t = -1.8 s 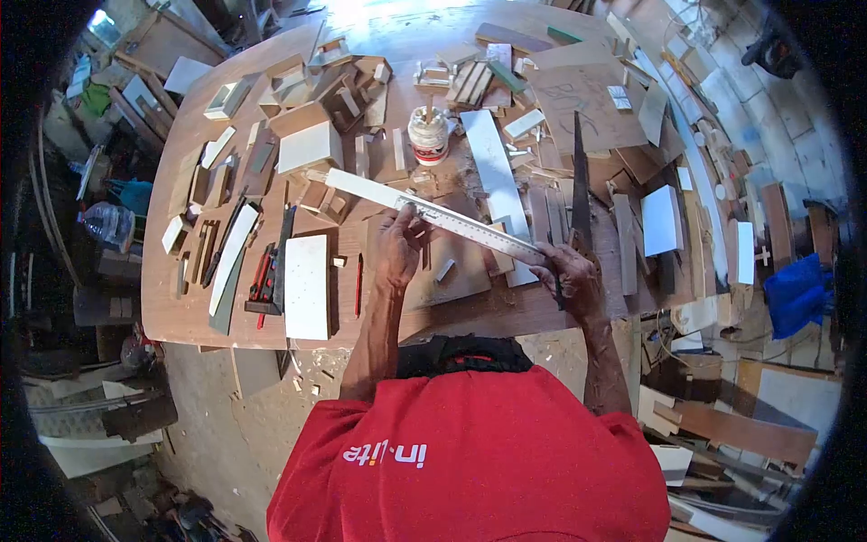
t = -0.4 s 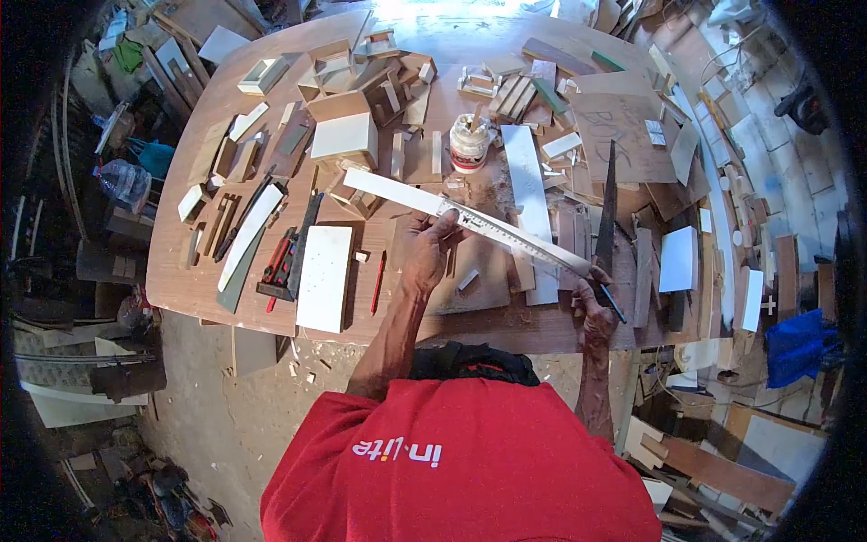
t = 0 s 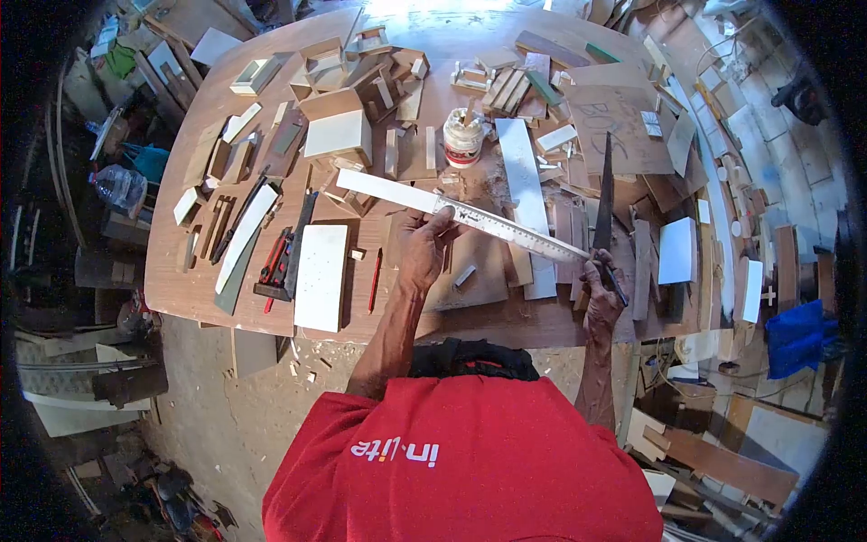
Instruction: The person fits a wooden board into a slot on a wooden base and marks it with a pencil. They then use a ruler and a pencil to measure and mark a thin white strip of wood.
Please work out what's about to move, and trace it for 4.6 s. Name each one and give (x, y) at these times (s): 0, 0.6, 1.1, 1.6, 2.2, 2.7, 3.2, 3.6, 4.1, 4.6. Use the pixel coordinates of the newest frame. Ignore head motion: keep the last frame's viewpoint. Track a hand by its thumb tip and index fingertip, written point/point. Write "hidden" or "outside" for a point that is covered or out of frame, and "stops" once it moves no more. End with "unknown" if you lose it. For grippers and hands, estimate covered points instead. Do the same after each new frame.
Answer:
black pencil: (610, 278) (609, 268) (610, 268) (611, 268) (612, 268) (610, 268) (609, 269) (609, 270) (593, 274) (580, 263)
right hand: (589, 266)/(599, 254) (588, 251)/(597, 238) (588, 251)/(597, 238) (589, 251)/(598, 238) (591, 251)/(598, 238) (589, 252)/(597, 238) (588, 254)/(596, 239) (591, 253)/(598, 241) (579, 257)/(597, 230) (565, 263)/(570, 239)

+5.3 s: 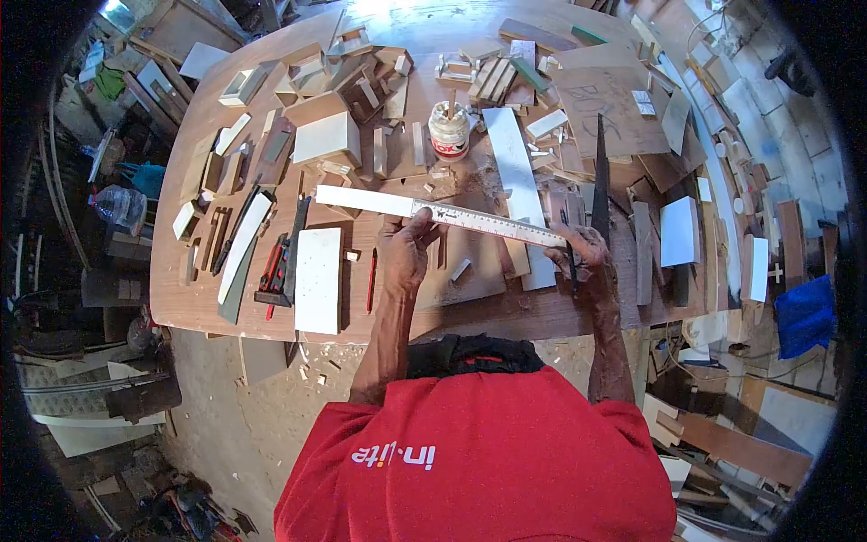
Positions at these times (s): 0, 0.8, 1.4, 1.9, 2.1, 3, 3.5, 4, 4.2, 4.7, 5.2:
thin white wood strip: (447, 215) (448, 216) (445, 216) (446, 215) (440, 215) (429, 210) (432, 214) stops
black pencil: (570, 257) (565, 245) (548, 249) (549, 250) (551, 251) (551, 251) (553, 247) (576, 230) (576, 224) (568, 224) (562, 225)
left hand: (421, 213)/(418, 205) (421, 214)/(419, 205) (424, 214)/(421, 206) (428, 216)/(427, 206) (432, 216)/(431, 206) (472, 225)/(476, 227) (469, 226)/(472, 226) (460, 220)/(464, 223) stops
right hand: (552, 250)/(558, 226) (546, 227)/(547, 211) (529, 240)/(531, 221) (530, 241)/(531, 223) (530, 243)/(530, 224) (528, 243)/(528, 226) (540, 231)/(538, 217) (560, 221)/(550, 218) (550, 222)/(547, 219) (538, 226)/(539, 224) (534, 228)/(534, 226)

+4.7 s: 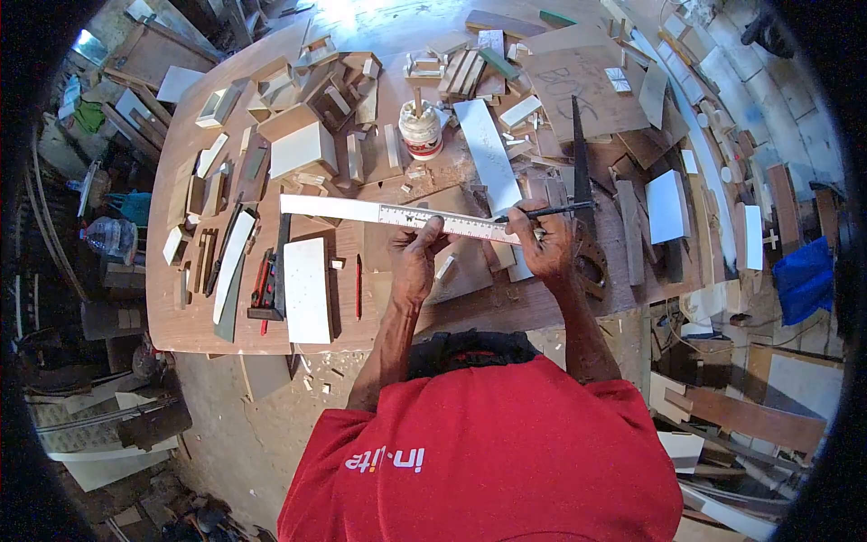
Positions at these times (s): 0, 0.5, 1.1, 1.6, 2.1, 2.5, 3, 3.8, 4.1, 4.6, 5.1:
black pencil: (543, 211) (537, 213) (536, 216) (539, 232) (523, 245) (521, 246) (522, 247) (549, 220) (537, 219) (529, 220) (526, 220)
right hand: (512, 216)/(513, 214) (508, 218)/(509, 216) (506, 218)/(508, 216) (516, 220)/(516, 212) (498, 250)/(504, 222) (499, 249)/(503, 222) (502, 249)/(505, 222) (520, 215)/(519, 216) (507, 220)/(509, 218) (501, 222)/(504, 223) (498, 224)/(501, 222)

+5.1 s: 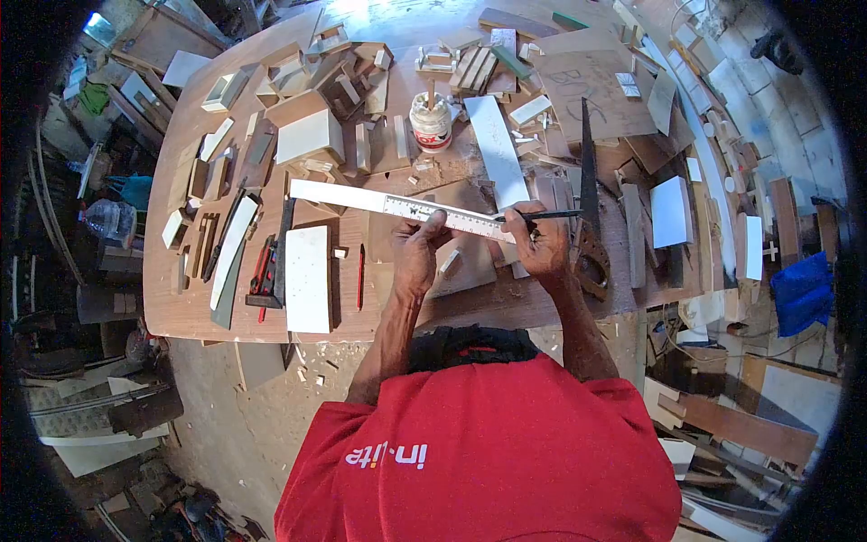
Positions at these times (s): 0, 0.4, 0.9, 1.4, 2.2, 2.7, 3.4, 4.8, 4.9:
thin white wood strip: (413, 209) (413, 209) (413, 209) (408, 206) (405, 211) (402, 219) (381, 208) (382, 241) (384, 240)
clear plastic ruler: (458, 220) (458, 220) (458, 220) (458, 217) (468, 230) (467, 236) (462, 203) (384, 210) (386, 209)
black pencil: (536, 215) (536, 216) (535, 217) (531, 254) (528, 257) (519, 286) (517, 263) (461, 261) (460, 259)
left hand: (436, 215)/(441, 215) (435, 215)/(441, 215) (435, 215)/(439, 217) (439, 214)/(445, 212) (437, 211)/(435, 213) (434, 214)/(431, 216) (424, 228)/(434, 229) (345, 214)/(321, 184) (347, 215)/(323, 184)
right hand: (508, 218)/(511, 216) (508, 220)/(509, 217) (508, 219)/(508, 215) (509, 238)/(515, 220) (500, 257)/(519, 229) (499, 276)/(513, 258) (486, 258)/(505, 238) (438, 246)/(447, 234) (438, 246)/(446, 233)

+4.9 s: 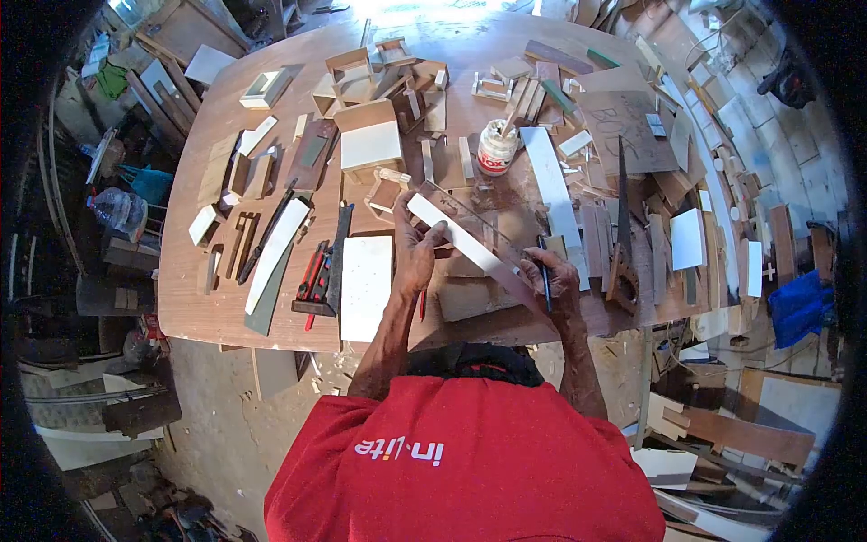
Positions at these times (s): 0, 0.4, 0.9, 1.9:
thin white wood strip: (477, 253) (478, 250) (473, 243) (465, 234)
left hand: (442, 227)/(415, 194) (445, 226)/(422, 192) (442, 221)/(417, 191) (427, 208)/(402, 188)

